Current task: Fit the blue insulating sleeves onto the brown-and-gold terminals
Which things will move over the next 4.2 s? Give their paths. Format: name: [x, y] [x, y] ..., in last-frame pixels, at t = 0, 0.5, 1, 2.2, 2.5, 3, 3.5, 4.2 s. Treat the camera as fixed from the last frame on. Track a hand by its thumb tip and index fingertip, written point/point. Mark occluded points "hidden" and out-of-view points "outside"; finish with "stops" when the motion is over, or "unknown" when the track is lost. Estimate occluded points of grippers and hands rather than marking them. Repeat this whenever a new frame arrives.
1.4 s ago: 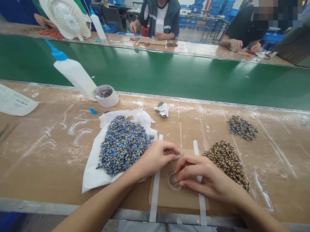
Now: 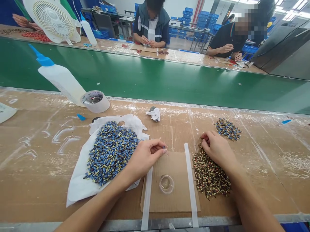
blue insulating sleeve: [167, 150] [167, 153] [168, 153] [170, 153] [171, 154] [171, 159] [170, 160] [169, 155]
brown-and-gold terminal: hidden [198, 134] [177, 149] [172, 153] [173, 153] [173, 158] [172, 159] [171, 155]
left hand: [166, 150]/[168, 151] [166, 152]/[169, 152] [167, 153]/[173, 151] [168, 155]/[169, 157] [169, 155]/[171, 158] [168, 160]/[168, 166] [165, 160]/[166, 165] [166, 154]/[167, 159]
right hand: [205, 140]/[203, 140] [199, 135]/[196, 134] [180, 151]/[175, 147] [174, 156]/[173, 155] [175, 156]/[175, 158] [174, 160]/[177, 164] [173, 162]/[175, 165] [172, 156]/[174, 158]

